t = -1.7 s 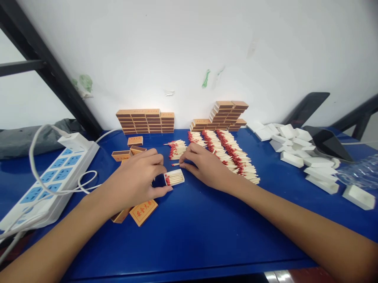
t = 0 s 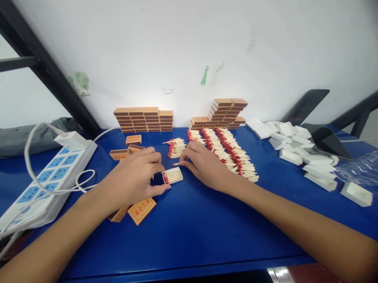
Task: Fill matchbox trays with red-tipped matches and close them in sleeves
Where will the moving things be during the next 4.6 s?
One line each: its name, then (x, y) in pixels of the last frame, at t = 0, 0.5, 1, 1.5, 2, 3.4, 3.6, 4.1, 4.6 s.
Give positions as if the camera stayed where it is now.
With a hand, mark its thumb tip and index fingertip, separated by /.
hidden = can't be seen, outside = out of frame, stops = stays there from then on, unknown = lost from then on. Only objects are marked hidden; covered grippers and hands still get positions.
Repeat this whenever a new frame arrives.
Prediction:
red-tipped match: (177, 164) (178, 165) (176, 169) (172, 175) hidden hidden hidden hidden hidden
few red-tipped matches: hidden hidden hidden hidden hidden (177, 162) (172, 171) hidden hidden
right hand: (181, 161)/(182, 164) (184, 163)/(185, 161) (180, 167)/(185, 170) (174, 172)/(179, 175) (182, 158)/(176, 159) (182, 159)/(184, 163) (178, 165)/(181, 171) (181, 159)/(175, 160) (178, 163)/(176, 164)

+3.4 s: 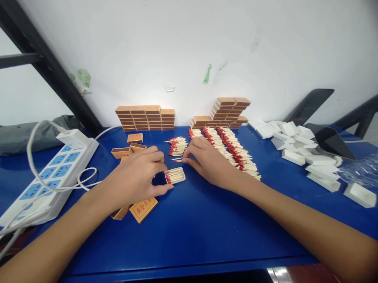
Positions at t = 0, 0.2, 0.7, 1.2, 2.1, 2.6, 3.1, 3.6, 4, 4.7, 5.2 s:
few red-tipped matches: (178, 160) (174, 170) hidden hidden hidden hidden hidden hidden hidden hidden hidden
few red-tipped matches: hidden (176, 159) (176, 159) (176, 161) (175, 173) hidden hidden hidden hidden hidden hidden
few red-tipped matches: hidden hidden hidden hidden hidden hidden (176, 158) (175, 169) hidden hidden hidden
few red-tipped matches: hidden hidden hidden hidden hidden hidden hidden hidden hidden (181, 162) (174, 172)
right hand: (184, 158)/(186, 162) (180, 164)/(183, 170) (183, 158)/(177, 159) (180, 161)/(177, 163) (182, 163)/(180, 166) (187, 157)/(176, 157) (183, 158)/(179, 161) (181, 163)/(183, 169) (186, 156)/(181, 160) (186, 158)/(187, 163) (177, 170)/(179, 173)

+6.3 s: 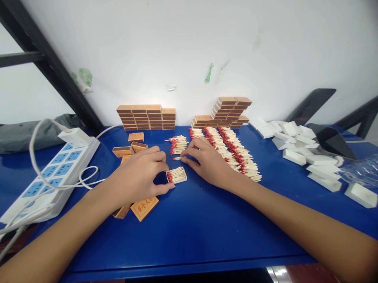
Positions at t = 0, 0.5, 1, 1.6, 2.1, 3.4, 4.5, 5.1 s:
white matchbox tray: (177, 175) (176, 175) (176, 176) (177, 176) (177, 176) (178, 174) (185, 166) (187, 167)
orange printed matchbox sleeve: (145, 207) (145, 207) (145, 207) (145, 207) (145, 207) (145, 207) (157, 181) (167, 167)
few red-tipped matches: (178, 158) (180, 161) (175, 171) hidden hidden hidden hidden hidden
left hand: (172, 183)/(166, 175) (171, 182)/(166, 174) (171, 183)/(166, 175) (174, 183)/(172, 176) (174, 184)/(170, 180) (175, 182)/(173, 181) (164, 187)/(158, 183) (174, 173)/(173, 164)
right hand: (184, 157)/(182, 160) (185, 158)/(187, 162) (181, 170)/(180, 172) (187, 167)/(184, 171) (185, 168)/(185, 171) (184, 167)/(182, 170) (188, 174)/(190, 166) (190, 175)/(190, 164)

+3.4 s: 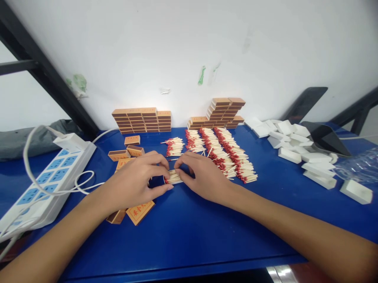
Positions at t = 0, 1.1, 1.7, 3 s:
white matchbox tray: (174, 177) (181, 169) (182, 169) (184, 179)
orange printed matchbox sleeve: (140, 211) (153, 184) (162, 170) (177, 179)
left hand: (170, 185)/(169, 183) (159, 190)/(154, 186) (169, 176)/(168, 166) (179, 191)/(185, 159)
right hand: (180, 169)/(177, 172) (183, 176)/(186, 168) (185, 177)/(185, 166) (177, 195)/(183, 171)

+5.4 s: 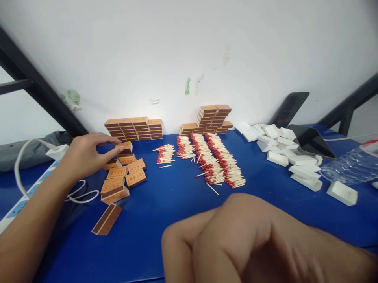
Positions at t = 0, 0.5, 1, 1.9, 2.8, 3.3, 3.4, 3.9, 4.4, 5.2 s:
white matchbox tray: (248, 134) (248, 134) (246, 131) (159, 171) (154, 183) (157, 182) (157, 182) (156, 183) (155, 185) (153, 180)
red-tipped match: (165, 166) (165, 166) (165, 166) hidden (164, 167) (162, 177) (160, 181) (161, 186) hidden hidden
left hand: (124, 147)/(120, 144) (138, 165)/(131, 165) (140, 166)/(139, 167) (159, 191)/(159, 181) (156, 190)/(151, 186) (156, 190)/(158, 173) (157, 191)/(157, 177) (158, 194)/(158, 180) (158, 195)/(157, 181) (156, 188)/(153, 179)
right hand: (230, 206)/(223, 191) (246, 128)/(249, 130) (244, 137)/(253, 136) (164, 189)/(164, 187) (170, 165)/(172, 167) (170, 173)/(174, 176) (167, 178)/(170, 179) (168, 167)/(169, 171) (170, 165)/(171, 168) (169, 163)/(169, 168)

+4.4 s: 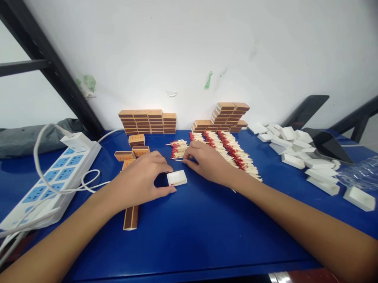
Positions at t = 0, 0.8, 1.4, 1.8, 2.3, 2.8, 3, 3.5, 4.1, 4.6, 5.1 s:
white matchbox tray: (177, 178) (174, 173) stops
few red-tipped matches: hidden hidden hidden (180, 159) (177, 161) (178, 159) (173, 171) hidden hidden hidden hidden
few red-tipped matches: hidden hidden hidden hidden hidden hidden hidden hidden (179, 161) (179, 163) (174, 172)
left hand: (175, 188)/(174, 175) (173, 182)/(169, 172) stops
right hand: (185, 159)/(186, 163) (186, 157)/(186, 162) (188, 153)/(187, 155) (187, 157)/(189, 160) (183, 159)/(184, 162) (186, 155)/(186, 161) (180, 164)/(182, 171) (184, 156)/(183, 161) (187, 160)/(187, 163) (185, 160)/(187, 163) (178, 166)/(180, 171)

